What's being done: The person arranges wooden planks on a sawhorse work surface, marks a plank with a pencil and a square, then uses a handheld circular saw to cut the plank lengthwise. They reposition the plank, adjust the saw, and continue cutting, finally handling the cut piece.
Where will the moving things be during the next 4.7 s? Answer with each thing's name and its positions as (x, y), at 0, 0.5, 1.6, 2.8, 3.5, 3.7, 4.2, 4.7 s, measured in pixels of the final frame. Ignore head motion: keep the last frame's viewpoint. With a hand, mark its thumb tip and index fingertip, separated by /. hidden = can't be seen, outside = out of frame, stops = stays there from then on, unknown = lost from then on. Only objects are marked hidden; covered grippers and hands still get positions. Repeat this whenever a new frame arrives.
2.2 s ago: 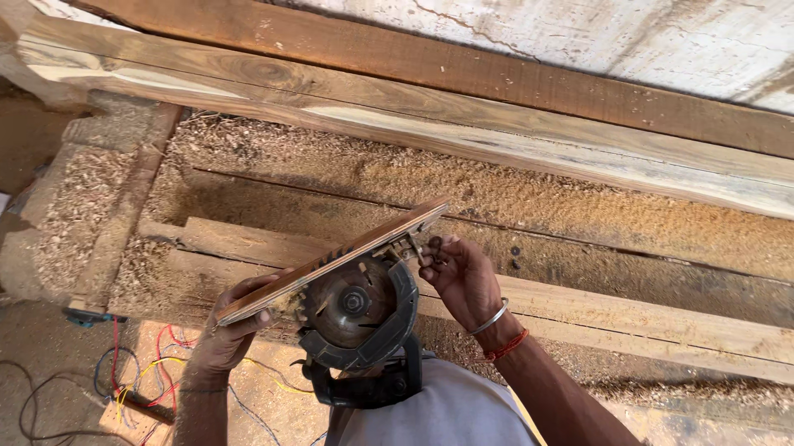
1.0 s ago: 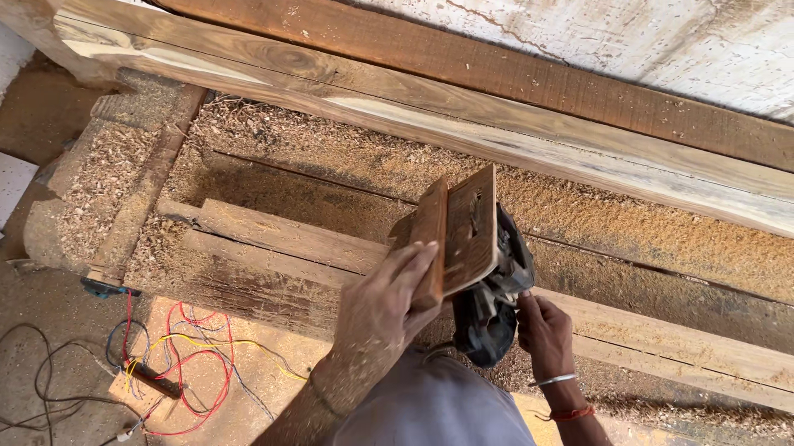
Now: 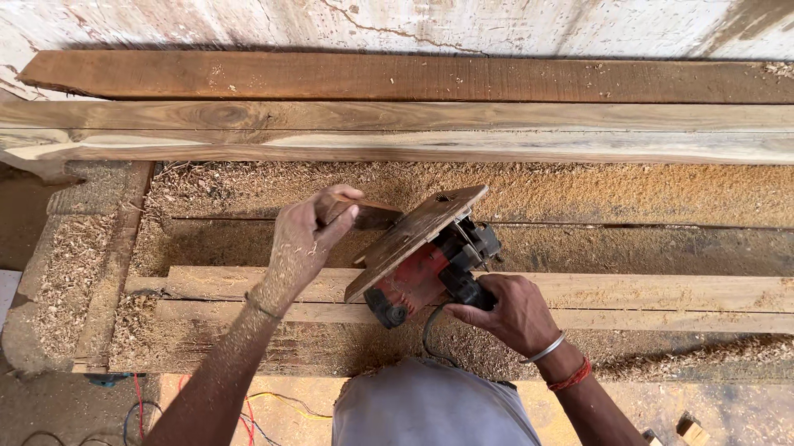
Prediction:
dark wooden guide strip with two bolts: (362, 214) (307, 211) (384, 283) (511, 341) (511, 336) (501, 336) (522, 332) (575, 309)
left hand: (356, 208)/(356, 197) (306, 217)/(299, 196) (252, 287)/(274, 270) (451, 363)/(463, 363) (443, 352)/(452, 360) (437, 342)/(447, 356) (448, 345)/(455, 358) (509, 317)/(507, 319)
right hand: (448, 311)/(488, 306) (448, 287)/(478, 299) (485, 234)/(486, 237) (593, 317)/(589, 312) (612, 289)/(604, 286) (533, 251)/(531, 254) (498, 241)/(506, 253) (581, 298)/(575, 295)

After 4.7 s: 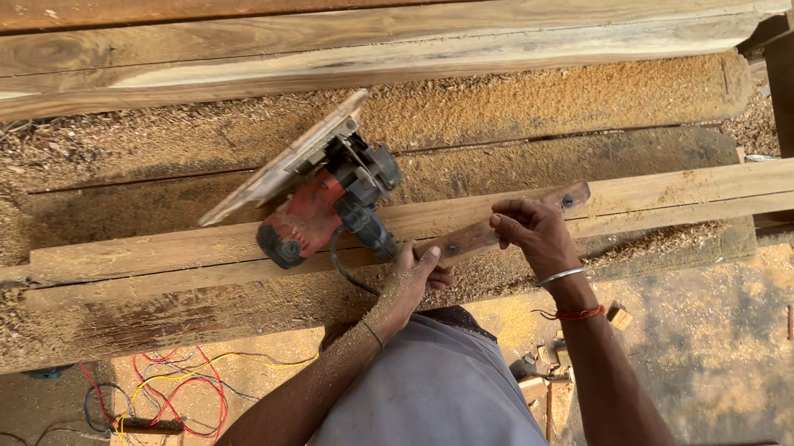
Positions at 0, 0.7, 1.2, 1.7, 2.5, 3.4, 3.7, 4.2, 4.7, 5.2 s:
dark wooden guide strip with two bolts: (496, 228) (509, 215) (509, 214) (514, 210) stops
left hand: (432, 246)/(434, 248) (470, 253)/(470, 238) (461, 248)/(458, 244) (446, 235)/(445, 228) (449, 233)/(442, 217) (453, 237)/(454, 217) (453, 236)/(448, 210) (453, 235)/(447, 208) (455, 233)/(449, 214) (454, 235)/(448, 207)
right hand: (498, 217)/(494, 214) (477, 248)/(469, 241) (493, 238)/(488, 228) (480, 217)/(478, 207) (464, 225)/(457, 221) (484, 223)/(483, 211) (478, 222)/(478, 211) (464, 226)/(459, 214) (460, 227)/(469, 219) (465, 237)/(475, 207)

